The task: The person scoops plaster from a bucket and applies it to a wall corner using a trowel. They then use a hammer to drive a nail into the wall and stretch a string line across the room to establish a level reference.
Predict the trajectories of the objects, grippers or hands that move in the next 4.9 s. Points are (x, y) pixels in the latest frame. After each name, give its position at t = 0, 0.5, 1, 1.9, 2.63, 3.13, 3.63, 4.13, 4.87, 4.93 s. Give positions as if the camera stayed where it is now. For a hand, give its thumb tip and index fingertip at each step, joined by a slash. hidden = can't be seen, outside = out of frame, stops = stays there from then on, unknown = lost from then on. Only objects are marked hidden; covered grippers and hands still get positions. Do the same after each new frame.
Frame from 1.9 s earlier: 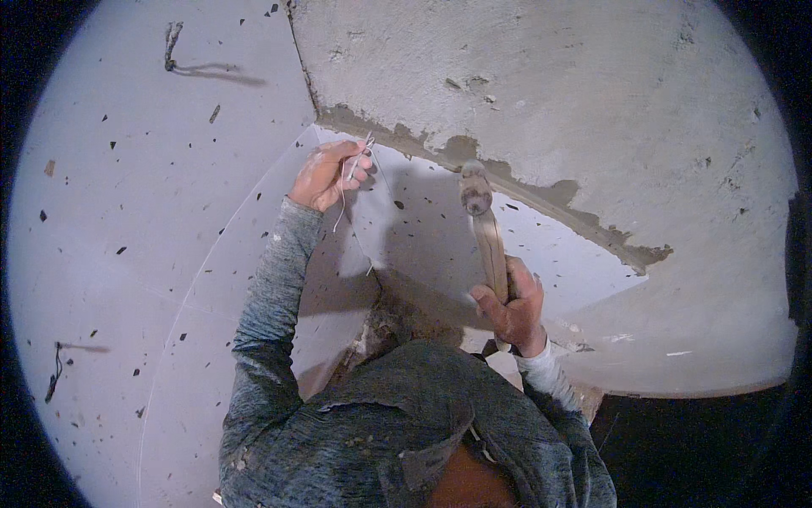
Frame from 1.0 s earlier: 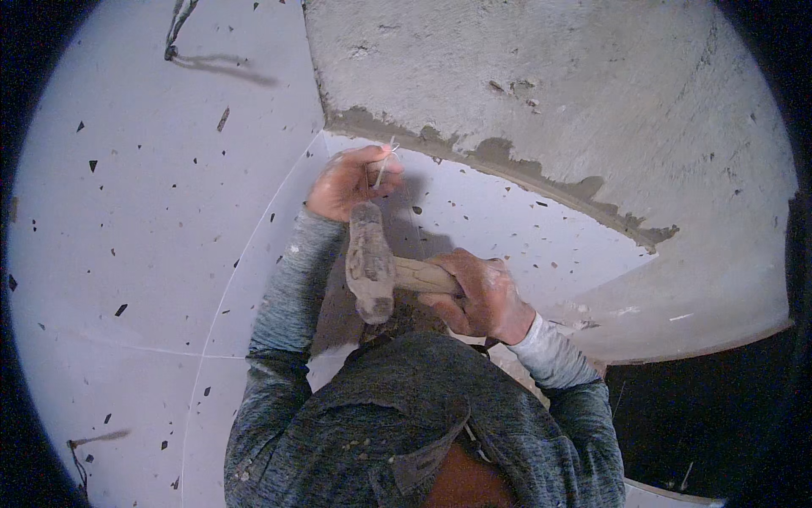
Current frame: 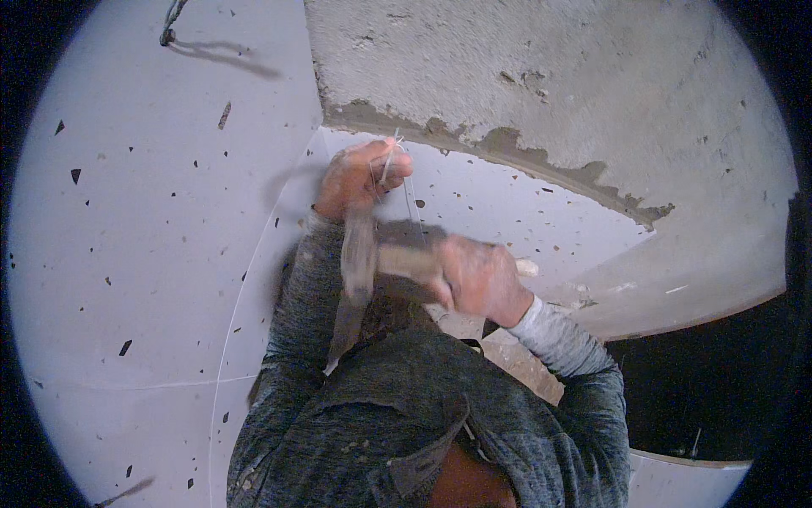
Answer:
wooden-handled hammer: (391, 260) (403, 237) (402, 235) (389, 327) (403, 315) (415, 237) (405, 304) (417, 231) stops
thin white string: (410, 203) (409, 199) (407, 201) (403, 221) (402, 217) (407, 207) (404, 217) (406, 201) stops
right hand: (429, 281)/(442, 255) (428, 264)/(448, 240) (427, 262)/(449, 241) (426, 302)/(445, 275) (426, 290)/(448, 259) (430, 269)/(458, 248) (426, 303)/(446, 271) (428, 275)/(454, 250) (427, 257)/(453, 234) (425, 268)/(454, 248)

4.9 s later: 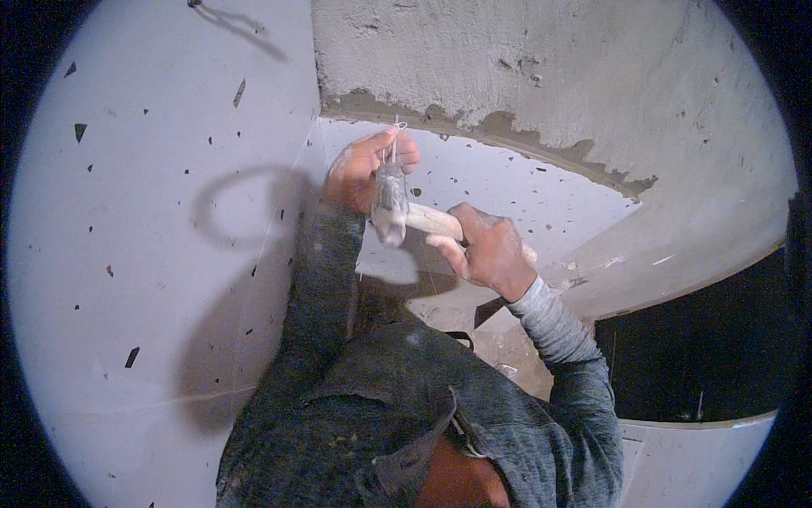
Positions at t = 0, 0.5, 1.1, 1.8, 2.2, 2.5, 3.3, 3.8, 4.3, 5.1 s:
wooden-handled hammer: (417, 217) (417, 294) (418, 225) (416, 256) (420, 280) (421, 222) (422, 266) (424, 211) (421, 239) (427, 220)
thin white string: (407, 188) (405, 201) (408, 195) (405, 194) (405, 199) (405, 179) (406, 195) (405, 175) (405, 189) (399, 154)
right hand: (432, 248)/(457, 226) (429, 285)/(450, 244) (429, 259)/(452, 231) (431, 281)/(443, 241) (426, 289)/(442, 252) (427, 253)/(446, 226) (425, 272)/(447, 237) (426, 245)/(450, 221) (421, 263)/(447, 234) (429, 240)/(446, 219)

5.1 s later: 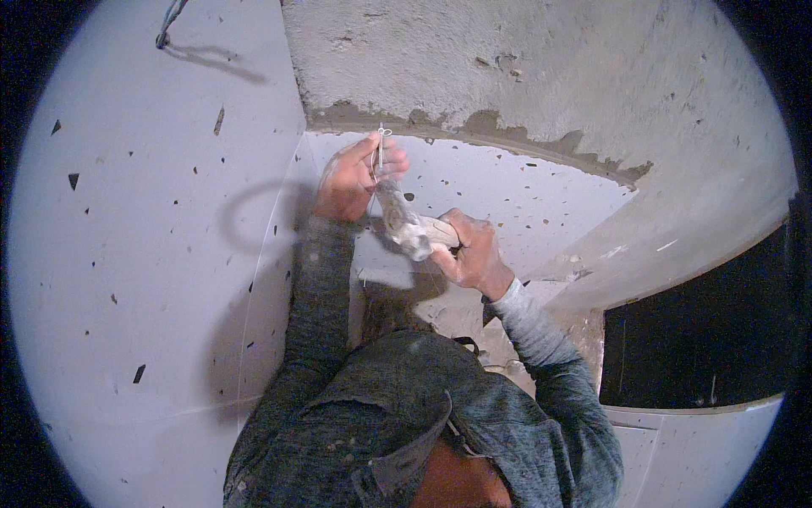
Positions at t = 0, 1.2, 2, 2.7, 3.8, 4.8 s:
wooden-handled hammer: (421, 229) (430, 152) (426, 132) (430, 129) (457, 136) (465, 105)
thin white string: (390, 165) (389, 146) (393, 136) (395, 136) (407, 138) (411, 124)
left hand: (371, 134)/(391, 146) (364, 155)/(361, 172) (374, 143)/(360, 147) (370, 146)/(352, 167) (367, 150)/(353, 149) (371, 145)/(372, 136)
right hand: (424, 248)/(439, 226) (414, 172)/(423, 162) (419, 150)/(429, 146) (416, 150)/(437, 144) (451, 155)/(466, 153) (461, 126)/(480, 120)

